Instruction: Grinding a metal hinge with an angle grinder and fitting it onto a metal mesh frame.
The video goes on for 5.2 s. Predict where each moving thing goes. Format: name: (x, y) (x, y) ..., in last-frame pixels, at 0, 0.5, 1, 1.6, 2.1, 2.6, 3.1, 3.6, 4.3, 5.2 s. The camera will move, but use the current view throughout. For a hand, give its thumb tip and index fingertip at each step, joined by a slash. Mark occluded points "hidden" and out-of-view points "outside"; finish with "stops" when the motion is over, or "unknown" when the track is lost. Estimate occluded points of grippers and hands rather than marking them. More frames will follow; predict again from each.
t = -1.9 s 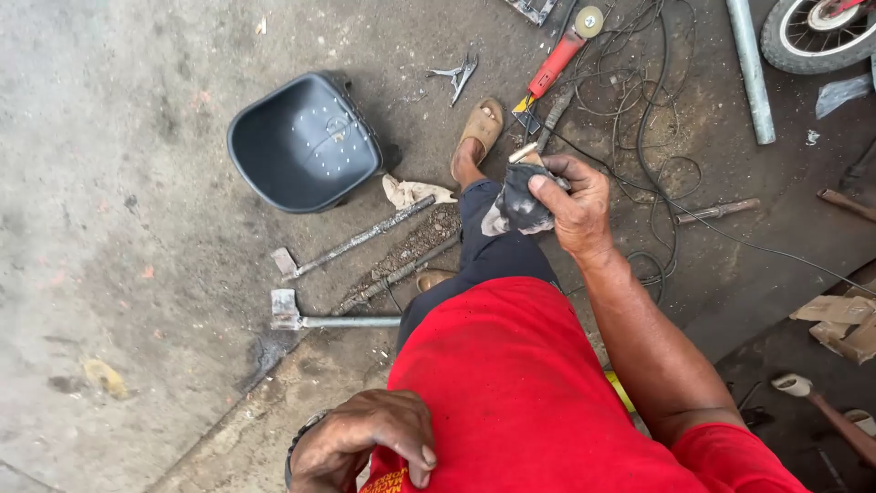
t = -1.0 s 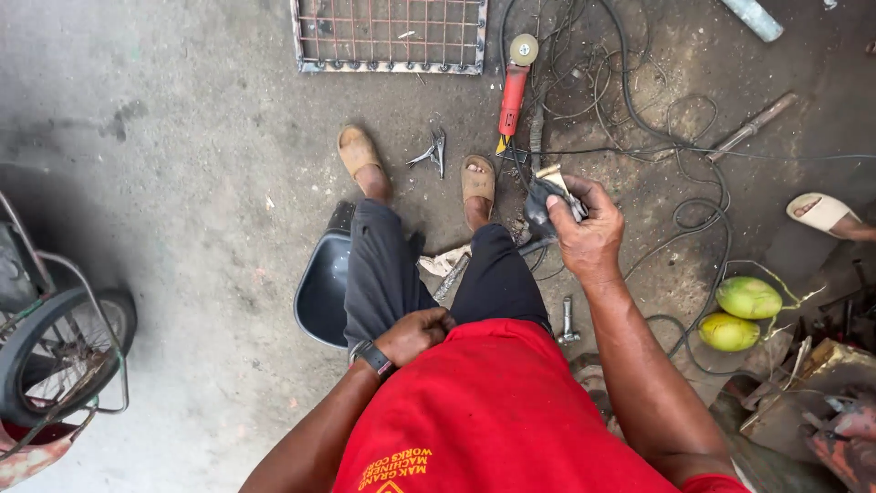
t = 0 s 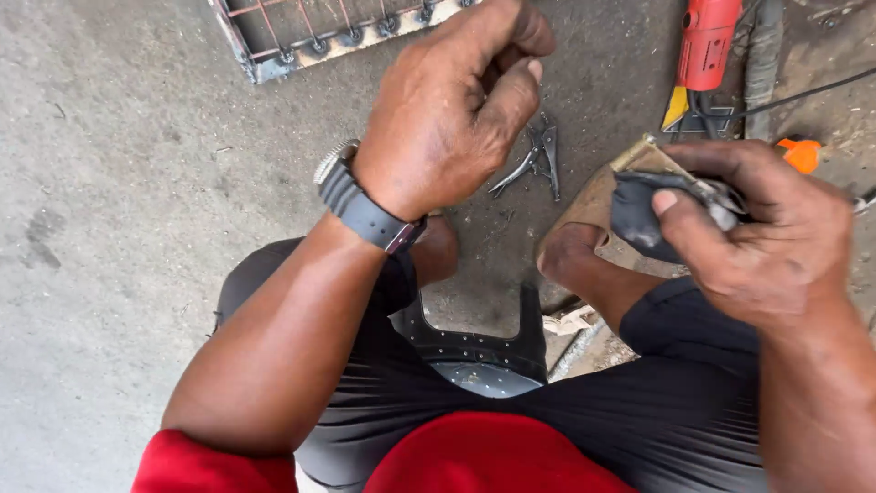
brass metal hinge: (654, 160) (599, 301) (600, 233) (580, 208) (613, 228) (598, 205) (590, 237) (580, 259) (575, 250) (590, 247)
dirty grey and black rag: (657, 216) (607, 402) (564, 321) (568, 267) (527, 304) stops
right hand: (676, 198)/(683, 155) (655, 331)/(643, 300) (595, 264)/(607, 245) (596, 225)/(594, 220) (635, 235)/(621, 222) (593, 250)/(582, 229) (597, 255)/(591, 250) (647, 251)/(624, 254) (606, 264)/(614, 261) (623, 261)/(640, 255)

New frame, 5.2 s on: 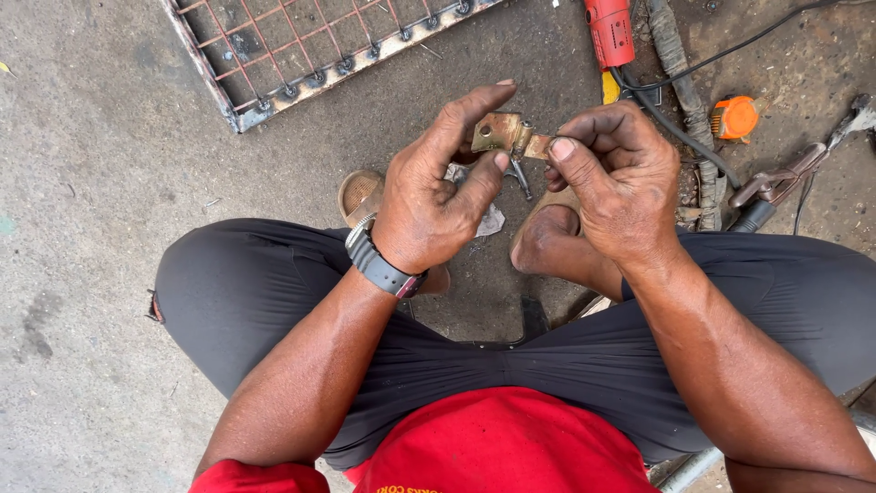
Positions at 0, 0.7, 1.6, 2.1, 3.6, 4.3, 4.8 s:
brass metal hinge: (517, 137) (518, 146) (534, 152) (540, 159) (525, 151) (533, 151) (532, 155)
left hand: (503, 164)/(499, 89) (526, 183)/(506, 116) (532, 193)/(520, 123) (533, 186)/(539, 142) (510, 151)/(518, 143) (514, 156)/(520, 144) (519, 156)/(526, 140)
right hand: (559, 152)/(572, 140) (559, 165)/(573, 153) (532, 196)/(547, 191) (527, 203)/(533, 204) (562, 160)/(572, 129) (574, 145)/(577, 122) (562, 138)/(553, 104)

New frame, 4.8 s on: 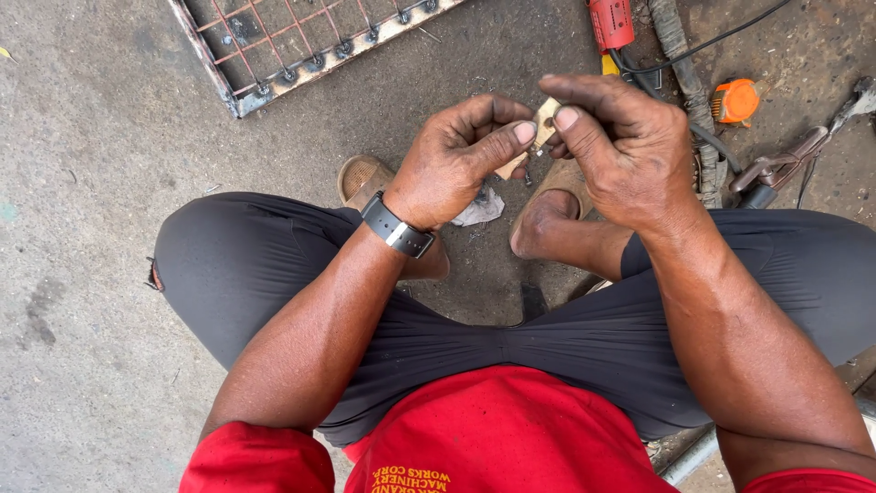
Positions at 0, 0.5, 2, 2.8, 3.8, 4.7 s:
brass metal hinge: (535, 136) (507, 117) (526, 94) (534, 99) (531, 93) (531, 88)
left hand: (523, 137)/(530, 121) (494, 105)/(507, 100) (482, 99)/(486, 88) (497, 108)/(492, 90) (490, 98)/(489, 85) (489, 89)/(492, 73)
right hand: (566, 119)/(557, 83) (539, 139)/(533, 129) (571, 95)/(573, 90) (580, 92)/(588, 87) (580, 96)/(583, 79) (580, 92)/(586, 75)

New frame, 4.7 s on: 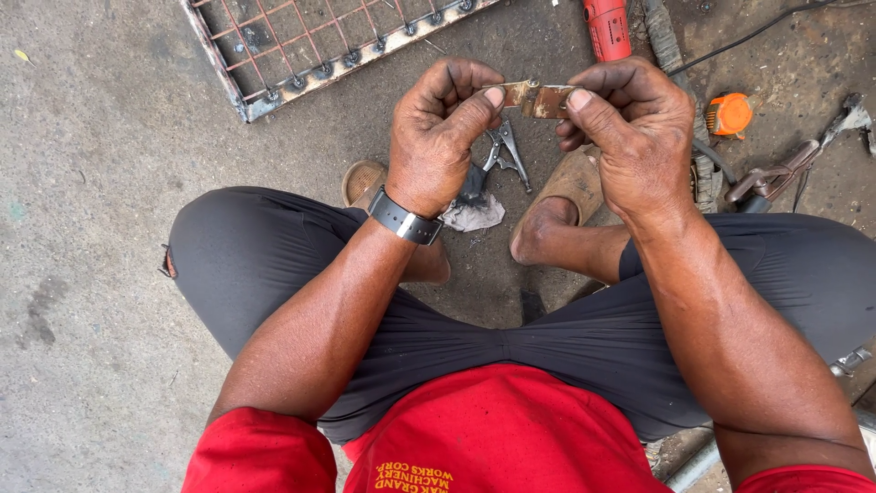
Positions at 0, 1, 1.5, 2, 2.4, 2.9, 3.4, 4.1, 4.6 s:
brass metal hinge: (531, 99) (528, 96) (533, 83) (509, 68) (500, 82) (538, 163) (534, 142) (535, 110) (547, 103)
left hand: (492, 99)/(494, 84) (479, 90)/(488, 71) (461, 71)/(472, 63) (506, 97)/(499, 64) (501, 105)/(501, 62) (518, 165)/(551, 160) (508, 147)/(527, 115) (505, 125)/(507, 71) (513, 116)/(517, 94)
right hand: (578, 103)/(583, 87) (576, 88)/(573, 78) (588, 76)/(589, 65) (553, 102)/(556, 83) (559, 116)/(556, 100) (571, 145)/(553, 117) (581, 132)/(591, 102) (587, 117)/(600, 84) (605, 99)/(610, 83)

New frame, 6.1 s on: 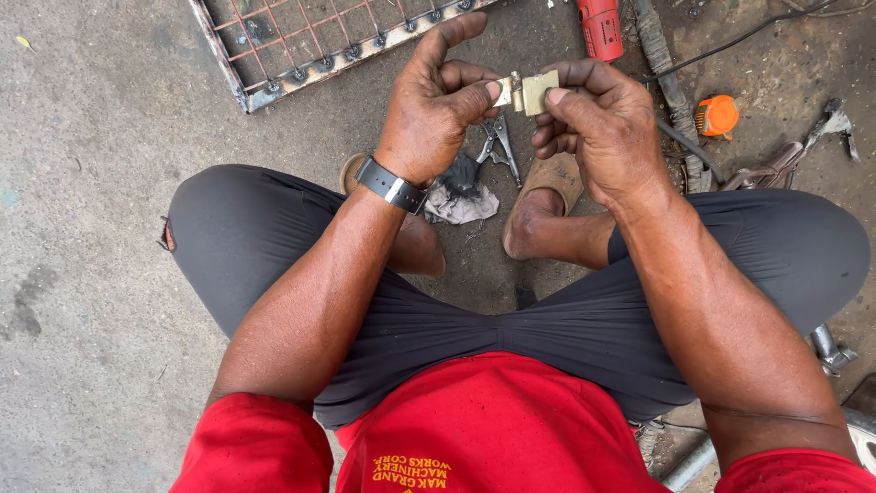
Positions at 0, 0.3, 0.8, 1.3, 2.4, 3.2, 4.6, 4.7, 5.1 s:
brass metal hinge: (521, 92) (528, 90) (533, 88) (543, 76) (553, 84) (550, 86) outside outside hidden
metal mesh frame: (322, 33) (322, 33) (322, 33) (322, 33) outside outside outside outside outside
left hand: (493, 90)/(474, 17) (497, 88)/(473, 18) (498, 82)/(481, 28) (485, 76)/(484, 55) outside outside outside outside outside
right hand: (559, 98)/(555, 78) (559, 97)/(561, 91) (567, 91)/(569, 85) (570, 80)/(570, 73) (574, 94)/(577, 81) (571, 95)/(576, 82) outside outside outside

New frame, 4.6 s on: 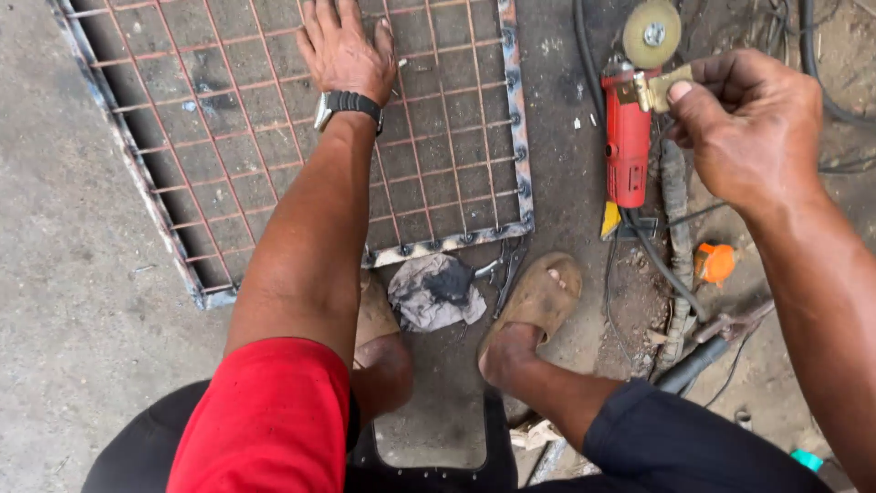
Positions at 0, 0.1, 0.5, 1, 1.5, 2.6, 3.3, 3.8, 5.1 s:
brass metal hinge: (647, 90) (622, 7) hidden hidden hidden hidden hidden hidden hidden
metal mesh frame: (308, 110) (307, 97) (291, 61) (287, 43) (288, 34) (289, 24) (292, 24) (291, 19) (290, 15)
left hand: (378, 21)/outside outside outside outside stops
right hand: (681, 87)/(685, 79) (656, 10)/(654, 3) outside outside outside outside outside outside outside

